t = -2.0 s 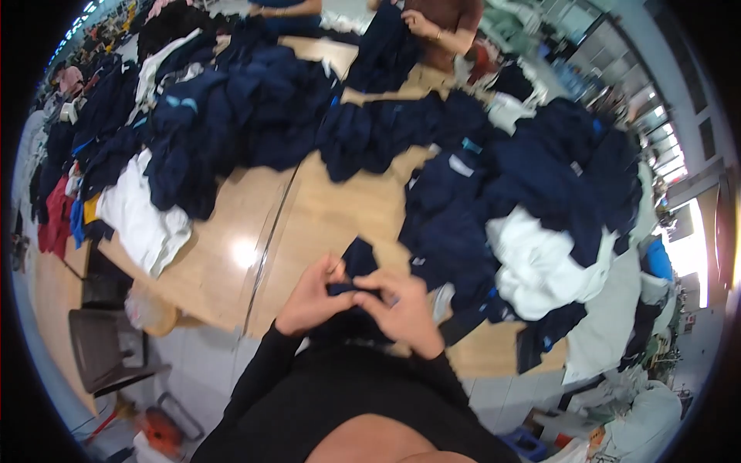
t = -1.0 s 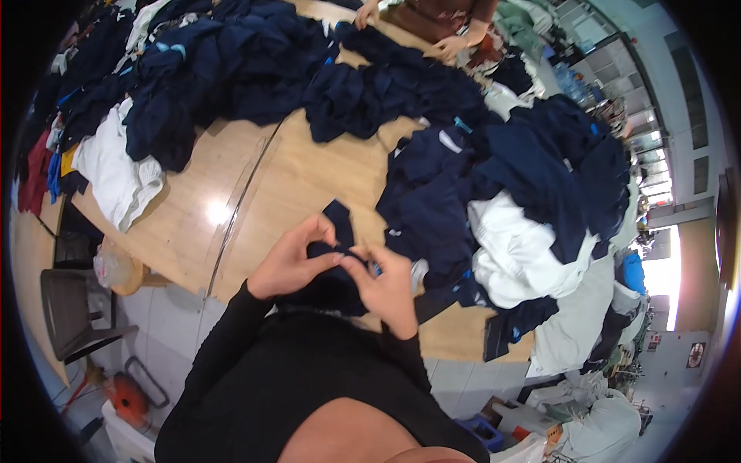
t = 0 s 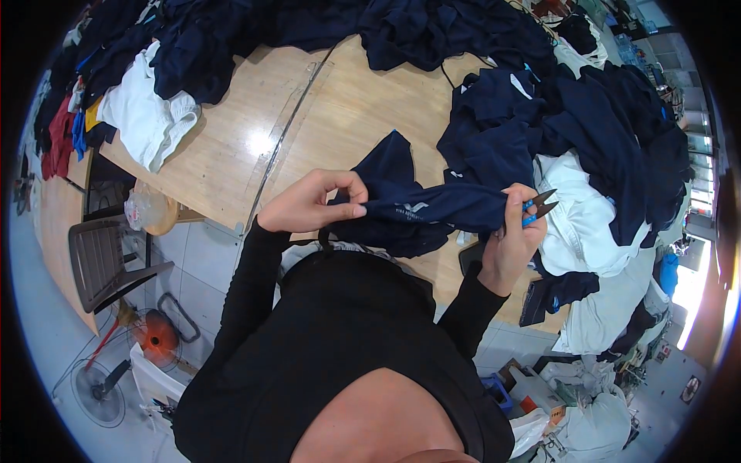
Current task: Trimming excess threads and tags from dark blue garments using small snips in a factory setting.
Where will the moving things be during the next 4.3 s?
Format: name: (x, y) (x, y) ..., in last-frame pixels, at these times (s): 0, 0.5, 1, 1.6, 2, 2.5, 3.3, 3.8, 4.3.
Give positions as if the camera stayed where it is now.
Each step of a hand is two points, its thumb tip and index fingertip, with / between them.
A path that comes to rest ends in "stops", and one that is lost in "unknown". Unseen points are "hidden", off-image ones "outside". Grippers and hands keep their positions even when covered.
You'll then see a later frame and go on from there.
navy shorts with blue stripe: (408, 208) (436, 218) (454, 227) (409, 200) (397, 197) (413, 179) (374, 162) stops
blue-handled thread snips: (537, 210) (558, 236) (572, 258) (557, 241) (564, 245) (554, 232) (438, 211) (476, 218) (437, 207)
left hand: (367, 216)/(361, 208) (397, 192)/(401, 188) (436, 217)/(425, 215) (309, 145)/(330, 148) (292, 143)/(320, 141) (355, 174)/(353, 144) (394, 210)/(387, 204) (395, 203)/(391, 192) (397, 206)/(399, 199)
right hand: (512, 191)/(510, 193) (559, 228)/(545, 225) (564, 254)/(551, 253) (550, 233)/(548, 215) (553, 238)/(551, 218) (541, 220)/(540, 209) (410, 190)/(415, 187) (444, 191)/(445, 202) (417, 184)/(423, 189)

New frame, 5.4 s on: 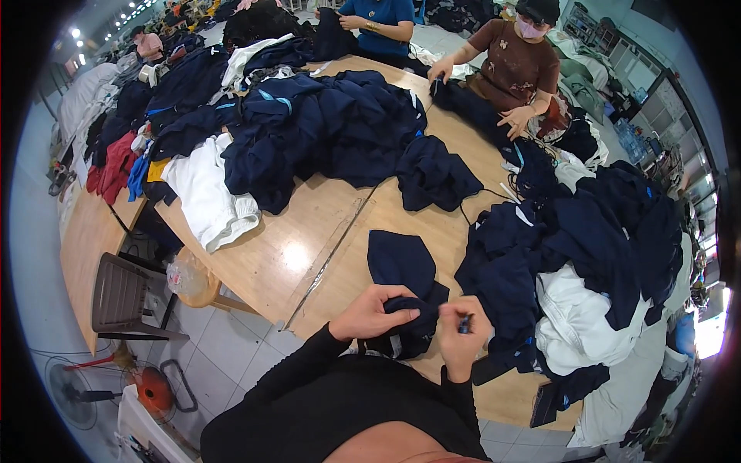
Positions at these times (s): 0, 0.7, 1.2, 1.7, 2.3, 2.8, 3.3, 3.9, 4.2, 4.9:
navy shorts with blue stripe: (408, 284) (409, 290) (411, 287) (415, 284) (413, 275) (407, 284) (408, 267) (409, 271) (408, 268) (410, 283)
blue-handled thread snips: (464, 323) (463, 321) (465, 324) (461, 329) (466, 324) (475, 305) (422, 305) (422, 307) (417, 303) (476, 300)
left hand: (418, 314)/(420, 309) (404, 299)/(409, 295) (413, 311)/(409, 309) (412, 306)/(417, 297) (414, 313)/(424, 308) (384, 271)/(392, 271) (390, 287)/(390, 290) (402, 315)/(402, 314) (394, 317)/(390, 318) (390, 299)/(379, 279)
right hand: (446, 302)/(446, 309) (441, 307)/(443, 299) (449, 304)/(453, 306) (445, 311)/(447, 317) (441, 310)/(441, 311) (461, 291)/(450, 287) (409, 303)/(428, 294) (414, 310)/(432, 300) (412, 308)/(430, 299) (454, 292)/(457, 293)

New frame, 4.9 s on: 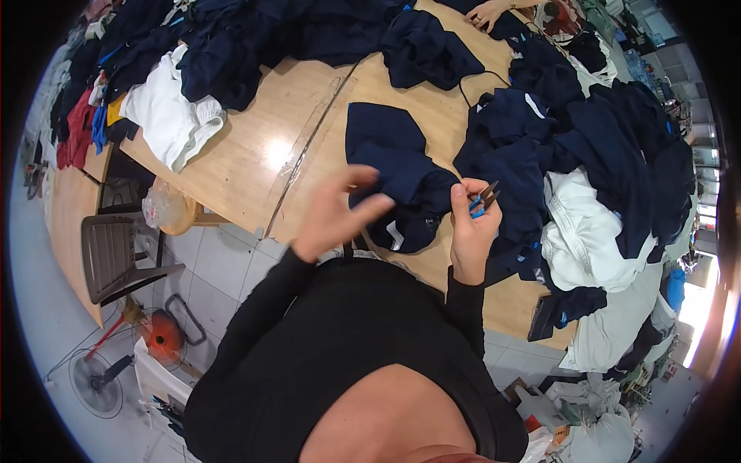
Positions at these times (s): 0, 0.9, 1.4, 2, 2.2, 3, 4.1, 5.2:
navy shorts with blue stripe: (401, 176) (405, 209) (395, 177) (402, 178) (406, 180) (417, 217) (401, 195) (398, 189)
blue-handled thread snips: (482, 200) (513, 193) (462, 201) (468, 209) (473, 203) (490, 196) (442, 216) (429, 221)
left hand: (377, 196)/(362, 173) (391, 202)/(410, 207) (392, 185)/(399, 140) (403, 197)/(410, 162) (399, 187)/(391, 174) (381, 184)/(406, 183) (398, 214)/(399, 188) (395, 186)/(402, 167)
right hand: (454, 188)/(458, 189) (487, 171)/(488, 165) (434, 200)/(428, 195) (437, 206)/(437, 198) (443, 195)/(445, 192) (464, 181)/(466, 185) (417, 196)/(427, 182) (411, 204)/(412, 201)

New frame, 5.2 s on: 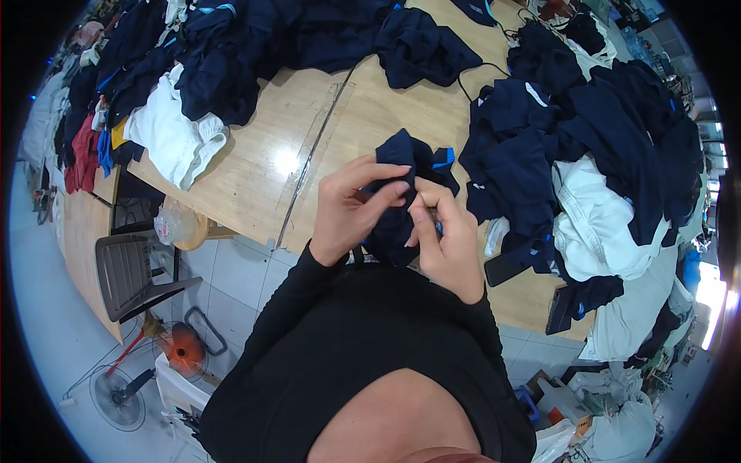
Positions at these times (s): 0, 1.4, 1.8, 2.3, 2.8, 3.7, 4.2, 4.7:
navy shorts with blue stripe: (402, 194) (409, 204) (406, 205) (408, 205) (378, 185) stops
blue-handled thread snips: (437, 223) (451, 199) (428, 196) (428, 197) (571, 150) (450, 130) stops
left hand: (401, 190)/(406, 171) (390, 188)/(389, 185) (394, 192)/(393, 190) (398, 196)/(395, 191) (430, 231)/(438, 178) (471, 270)/(506, 264) (470, 299)/(509, 269) (477, 306)/(521, 282)
right hand: (417, 207)/(418, 204) (431, 204)/(452, 185) (422, 199)/(435, 186) (423, 200)/(437, 189) (538, 120)/(540, 112) (435, 127)/(434, 131) stops

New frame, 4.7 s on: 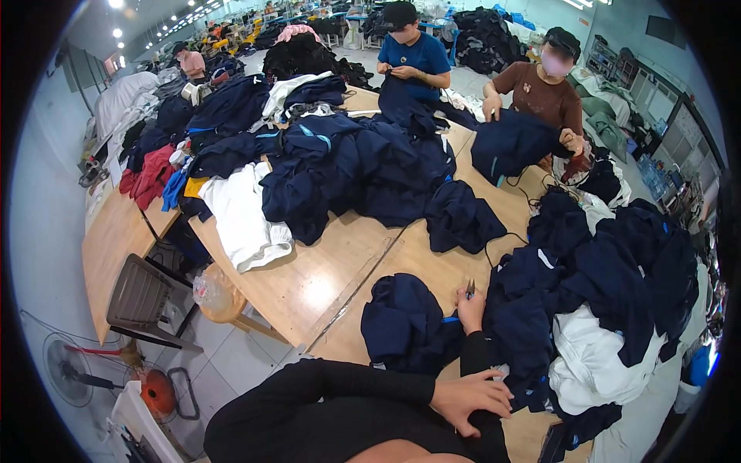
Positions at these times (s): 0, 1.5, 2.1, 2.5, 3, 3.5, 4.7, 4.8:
navy shorts with blue stripe: (408, 324) (408, 324) (415, 318) (452, 328) (453, 330) (413, 321) (414, 311) (414, 311)
blue-handled thread snips: (470, 291) (480, 295) (430, 341) (490, 344) (486, 341) (483, 338) (460, 413) (452, 398)
left hand: (471, 429)/(511, 409) (463, 370)/(497, 353) (406, 339)/(406, 330) (431, 351)/(432, 337) (437, 358)/(442, 331) (394, 320)/(387, 317) (425, 369)/(435, 365) (415, 364)/(423, 362)
right hand: (461, 292)/(460, 296) (466, 290)/(464, 294) (410, 340)/(420, 326) (480, 341)/(471, 328) (480, 344)/(467, 329) (463, 333)/(464, 325) (432, 384)/(431, 375) (426, 377)/(424, 367)

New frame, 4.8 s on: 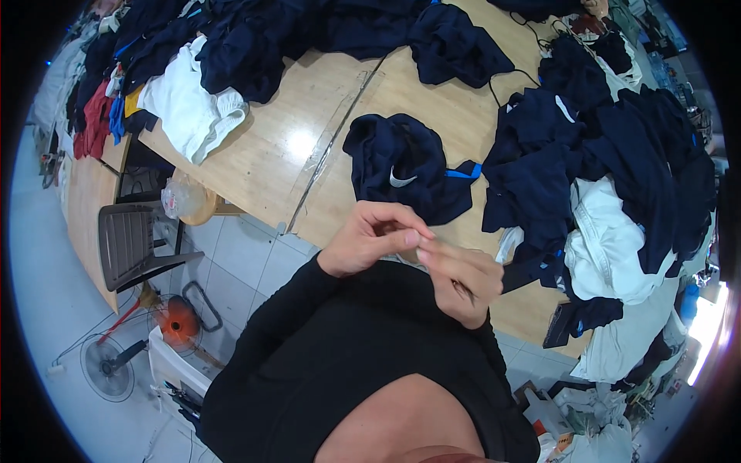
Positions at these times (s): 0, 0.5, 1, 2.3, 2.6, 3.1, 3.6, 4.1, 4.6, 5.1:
navy shorts with blue stripe: (403, 167) (403, 172) (401, 174) (411, 212) (450, 203) (426, 187) (432, 132) (464, 199) (484, 205) (464, 206)
blue-handled thread snips: (465, 293) (491, 216) (484, 198) (495, 235) (531, 227) (548, 214) (472, 251) (543, 241) (552, 250) (556, 259)
left hand: (413, 244)/(424, 239) (368, 178)/(361, 180) (352, 207)/(355, 199) (355, 175)/(364, 152) (366, 232)/(367, 223) (352, 117)/(317, 110) (368, 227)/(362, 216) (441, 165)/(451, 147) (425, 186)/(422, 160) (398, 154)/(397, 173)
right hand: (430, 260)/(426, 250) (467, 207)/(470, 199) (450, 186)/(452, 180) (459, 236)/(481, 200) (506, 209)/(514, 194) (549, 189)/(568, 197) (474, 254)/(467, 234) (526, 213)/(516, 214) (534, 240)/(539, 216) (548, 234)/(541, 243)

